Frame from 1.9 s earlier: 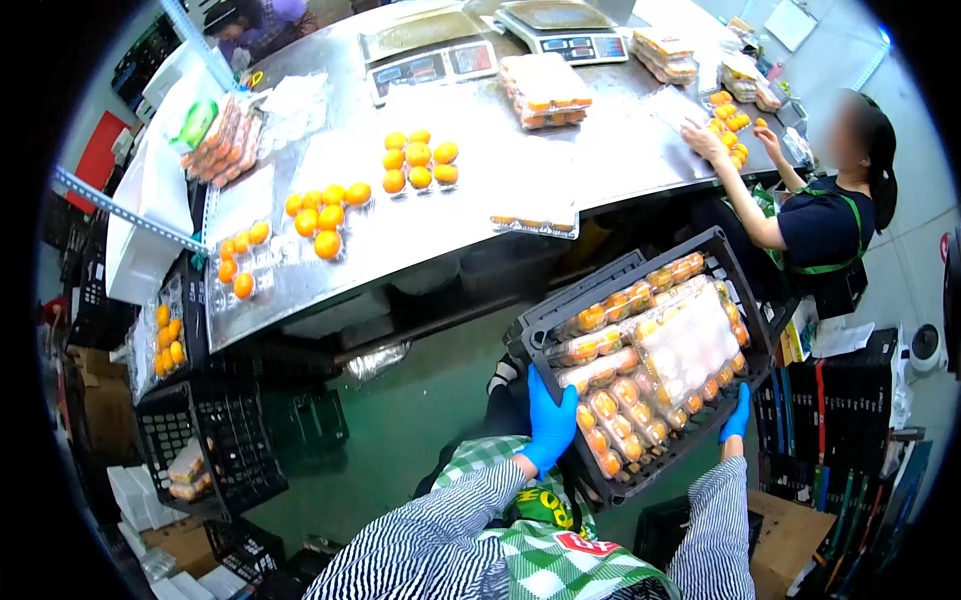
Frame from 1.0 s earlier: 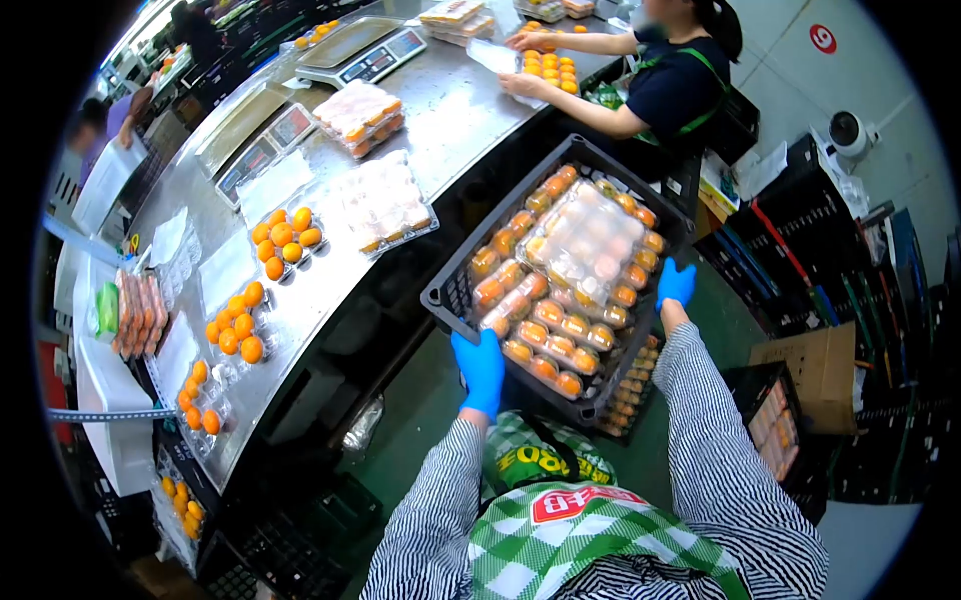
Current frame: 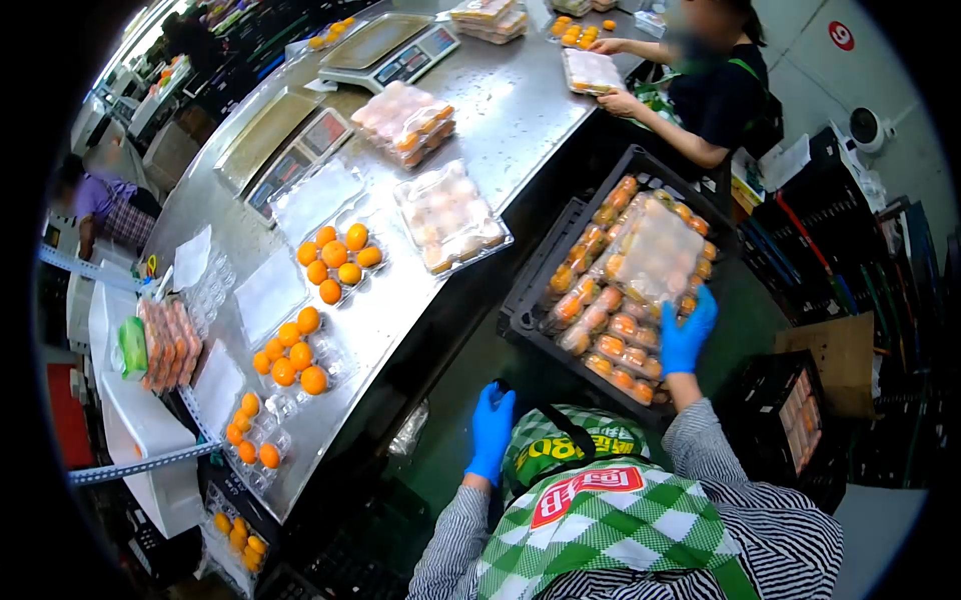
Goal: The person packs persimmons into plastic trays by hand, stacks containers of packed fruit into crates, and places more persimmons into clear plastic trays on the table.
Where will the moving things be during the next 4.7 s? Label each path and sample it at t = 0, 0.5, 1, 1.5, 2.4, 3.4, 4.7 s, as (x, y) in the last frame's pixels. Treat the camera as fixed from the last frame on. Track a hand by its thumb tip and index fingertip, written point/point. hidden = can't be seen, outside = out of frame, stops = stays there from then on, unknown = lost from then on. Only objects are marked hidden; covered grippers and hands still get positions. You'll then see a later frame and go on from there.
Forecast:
closed clear clamshell of persimmons: (451, 217) (451, 217) (447, 218) (426, 229) (250, 452) (336, 363) hidden
left hand: (512, 393)/(499, 382) (448, 401)/(448, 398) (414, 414)/(412, 411) (326, 453)/(331, 450) (228, 481)/(239, 457) (298, 407)/(320, 366) (310, 411)/(302, 410)
right hand: (666, 303)/(688, 292) (657, 269)/(683, 258) (470, 220)/(485, 228) (457, 222)/(459, 228) (255, 448)/(267, 439) (367, 345)/(381, 344) unknown

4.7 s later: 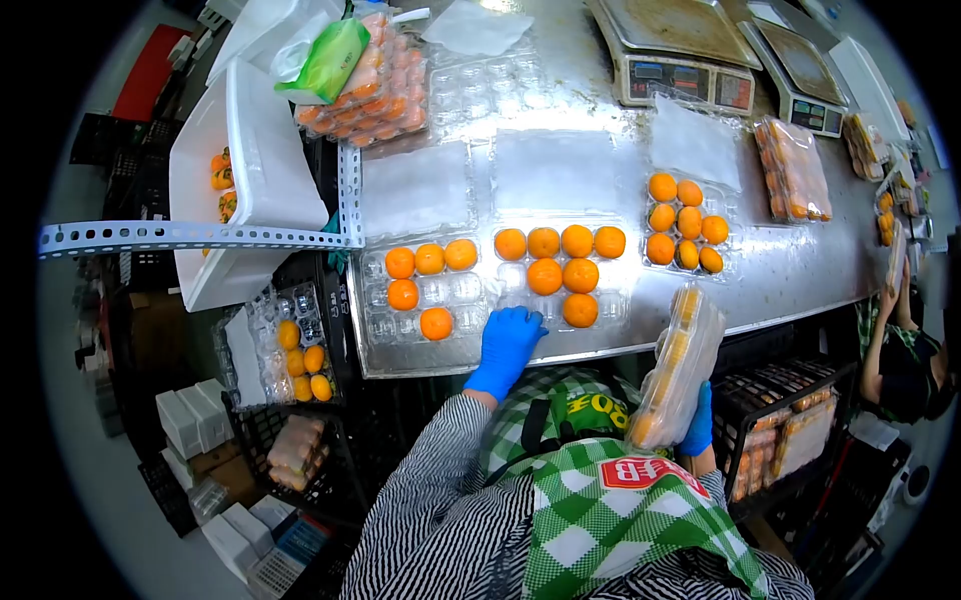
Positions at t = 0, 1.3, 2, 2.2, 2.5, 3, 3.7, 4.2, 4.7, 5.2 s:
closed clear clamshell of persimmons: hidden (603, 335) (587, 330) (600, 325) stops
open clear tray partly filled with persimmons: (560, 240) (537, 170) stops
persimmon: (715, 229) (715, 229) (715, 229) (715, 229) (715, 229) (715, 229) (715, 229) (713, 230) (725, 224) (751, 231)
left hand: (542, 331)/(535, 324) (535, 287)/(537, 266) (568, 331)/(558, 298) (574, 335)/(560, 300) (582, 340)/(564, 298) (582, 341)/(569, 301) (579, 337)/(562, 298) stops

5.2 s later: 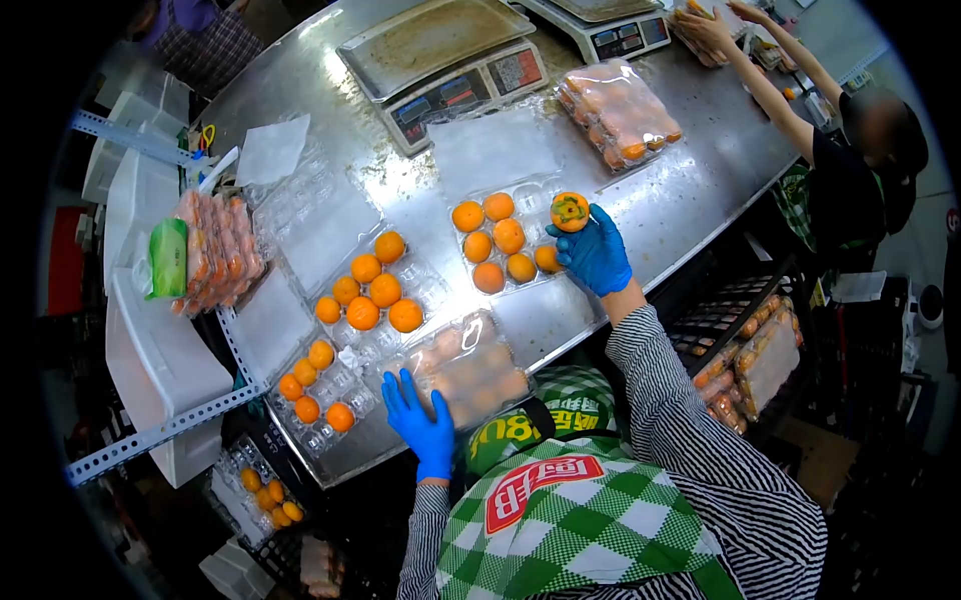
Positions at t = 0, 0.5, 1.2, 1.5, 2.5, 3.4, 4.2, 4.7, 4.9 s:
persimmon: (569, 211) (555, 219) (542, 222) (542, 225) hidden (538, 227) stops
persimmon: (405, 315) (405, 315) (405, 315) (405, 315) (405, 315) (402, 311) (442, 327) (429, 337) (428, 335)
right hand: (594, 206)/(561, 208) (560, 236)/(552, 201) (541, 244)/(539, 204) (539, 243)/(538, 205) (504, 261)/(505, 236) (407, 298)/(397, 307) (459, 308)/(425, 312) (447, 353)/(416, 302) (441, 360)/(411, 299)

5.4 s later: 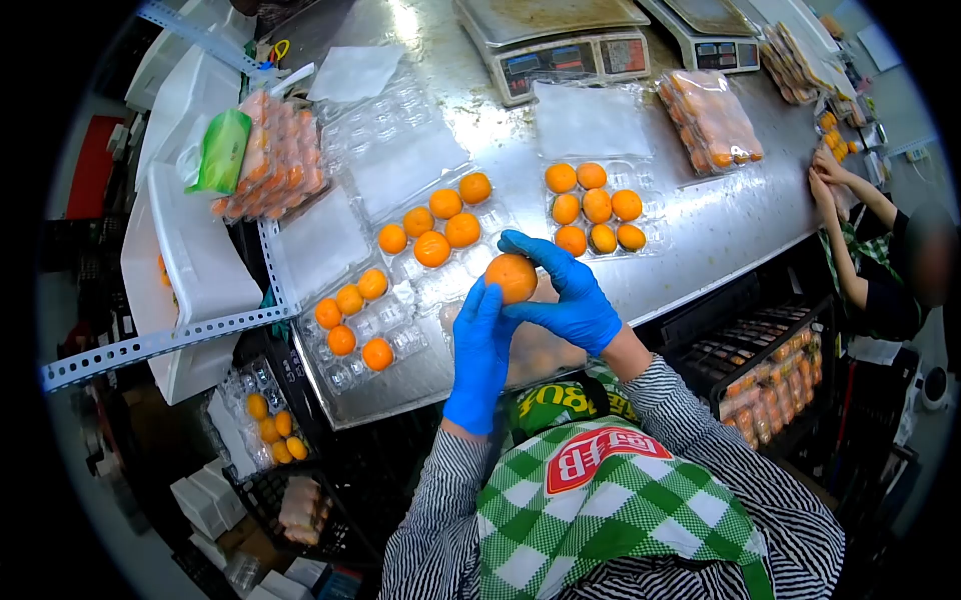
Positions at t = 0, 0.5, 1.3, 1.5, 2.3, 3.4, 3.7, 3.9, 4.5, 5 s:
persimmon: (510, 277) (544, 282) (603, 288) (606, 287) (664, 181) (654, 203) (658, 202) (650, 201) (581, 261) (553, 279)
left hand: (488, 290)/(500, 271) (536, 297)/(536, 262) (598, 309)/(586, 268) (595, 295)/(597, 272) (532, 336)/(522, 314) (562, 359)/(557, 338) (548, 365)/(544, 345) (543, 367)/(539, 348) (575, 300)/(551, 265) (556, 291)/(537, 258)
right hand: (512, 310)/(511, 235) (547, 315)/(558, 247) (600, 321)/(634, 258) (601, 319)/(628, 261) (662, 194)/(676, 167) (659, 219)/(664, 185) (662, 216)/(668, 192) (657, 217)/(662, 190) (592, 284)/(609, 230) (567, 303)/(579, 261)

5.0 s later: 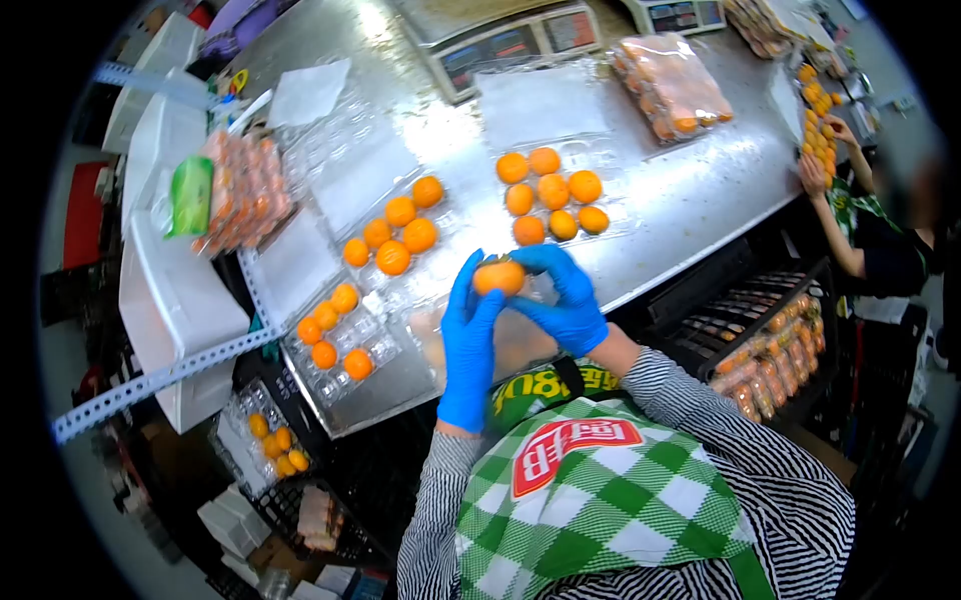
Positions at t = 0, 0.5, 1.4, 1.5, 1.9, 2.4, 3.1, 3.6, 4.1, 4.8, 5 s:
persimmon: (499, 277) (500, 308) (530, 308) (532, 308) (537, 315) (530, 325) (514, 331) (514, 330) (518, 330) (523, 323) (529, 310)
persimmon: (593, 219) (593, 219) (596, 219) (596, 219) (593, 218) (600, 211) (598, 206) (586, 220) (585, 225) (568, 239) (539, 264)
left hand: (496, 291)/(478, 258) (496, 310)/(488, 292) (525, 307)/(516, 290) (527, 308)/(518, 291) (533, 313)/(527, 298) (526, 326)/(518, 308) (506, 329)/(504, 313) (509, 329)/(504, 312) (514, 329)/(507, 311) (532, 302)/(520, 275) (552, 292)/(523, 260)
right hand: (510, 302)/(515, 258) (591, 239)/(608, 210) (589, 236)/(612, 203) (588, 236)/(608, 205) (590, 235)/(608, 210) (607, 216)/(608, 209) (626, 205)/(598, 207) (592, 235)/(599, 201) (579, 250)/(608, 204) (593, 227)/(568, 231) (568, 249)/(551, 254)

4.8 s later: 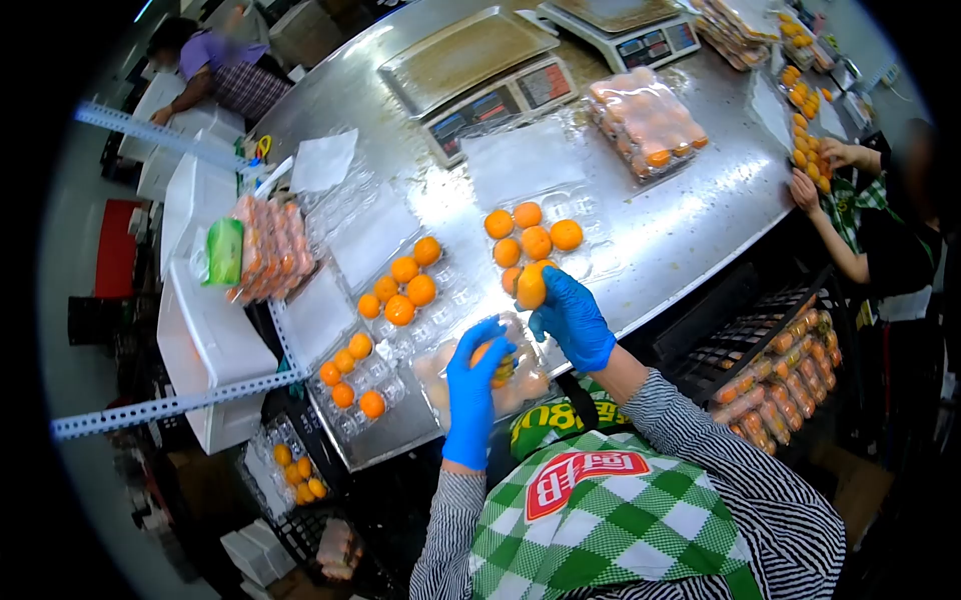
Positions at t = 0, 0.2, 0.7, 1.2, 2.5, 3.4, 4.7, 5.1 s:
persimmon: (493, 361) (498, 350) (508, 366) (513, 376) (410, 426) (414, 440) (420, 415) (406, 429)
persimmon: (532, 285) (508, 309) (501, 316) (504, 322) (419, 382) (420, 399) (410, 379) (388, 400)
left hand: (497, 342)/(492, 319) (514, 333)/(494, 306) (470, 330)/(502, 319) (476, 331)/(507, 331) (400, 401)/(401, 376) (406, 418)/(418, 401) (407, 396)/(414, 376) (388, 410)/(394, 391)
right hand: (548, 272)/(531, 278) (527, 294)/(519, 300) (512, 339)/(491, 293) (511, 339)/(496, 305) (427, 403)/(413, 360) (429, 424)/(420, 360) (411, 391)/(409, 361) (396, 415)/(389, 386)

